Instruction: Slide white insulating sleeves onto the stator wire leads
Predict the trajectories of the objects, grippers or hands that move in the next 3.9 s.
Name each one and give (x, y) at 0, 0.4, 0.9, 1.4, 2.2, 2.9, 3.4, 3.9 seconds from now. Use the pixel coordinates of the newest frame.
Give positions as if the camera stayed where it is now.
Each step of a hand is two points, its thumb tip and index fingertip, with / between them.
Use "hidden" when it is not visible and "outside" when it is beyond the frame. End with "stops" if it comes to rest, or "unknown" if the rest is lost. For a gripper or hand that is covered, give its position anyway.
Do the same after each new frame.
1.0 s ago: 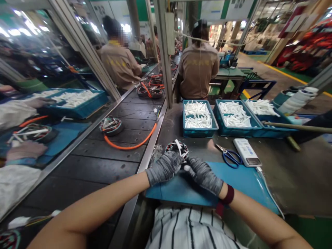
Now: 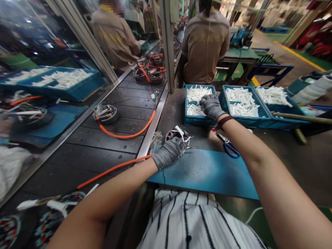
white insulating sleeve: hidden (198, 149) (189, 150) (191, 150) (193, 150) (193, 149) (188, 140) (188, 144)
right hand: (199, 109)/(199, 107) (200, 151)/(197, 150) (192, 152)/(191, 152) (187, 150)/(183, 150) (200, 123)/(200, 124) (191, 140)/(187, 137) (189, 141)/(193, 146) (190, 135)/(192, 144)

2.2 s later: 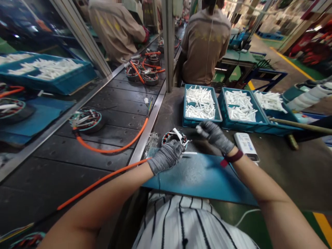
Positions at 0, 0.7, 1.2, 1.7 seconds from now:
white insulating sleeve: (190, 153) (190, 152) (186, 143) (186, 146)
right hand: (198, 125)/(198, 126) (189, 143)/(184, 139) (187, 144)/(191, 149) (188, 138)/(189, 147)

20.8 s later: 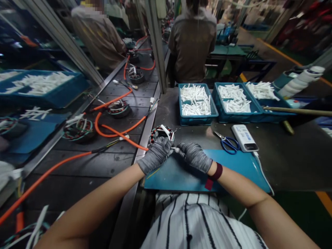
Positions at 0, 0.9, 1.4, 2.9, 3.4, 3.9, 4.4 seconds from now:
white insulating sleeve: hidden (188, 141) (179, 144) (181, 144) (176, 152) (181, 148) (181, 148)
left hand: (170, 149)/(169, 144) (172, 146)/(171, 144) (170, 147)/(171, 143) (174, 145)/(172, 144) (168, 142)/(172, 135) (175, 142)/(176, 142) (175, 142)/(176, 141)
right hand: (175, 150)/(179, 152) (189, 142)/(188, 142) (174, 144)/(177, 153) (175, 132)/(177, 133) (174, 141)/(176, 141) (179, 141)/(183, 145) (182, 140)/(187, 146)

